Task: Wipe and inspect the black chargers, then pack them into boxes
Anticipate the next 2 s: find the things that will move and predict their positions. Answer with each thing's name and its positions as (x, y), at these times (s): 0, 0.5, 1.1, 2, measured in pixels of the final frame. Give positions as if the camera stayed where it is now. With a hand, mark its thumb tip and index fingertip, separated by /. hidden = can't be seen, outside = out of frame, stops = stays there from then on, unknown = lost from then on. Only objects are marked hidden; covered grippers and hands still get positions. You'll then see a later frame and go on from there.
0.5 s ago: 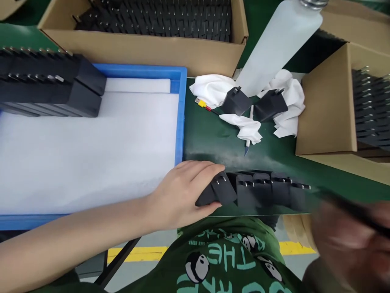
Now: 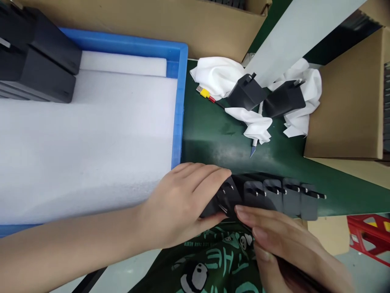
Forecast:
thin black pen-like tool: (286, 262) (278, 254) (277, 253) hidden
right hand: (259, 241)/(247, 230) (255, 233)/(245, 223) (254, 235)/(245, 225) unknown

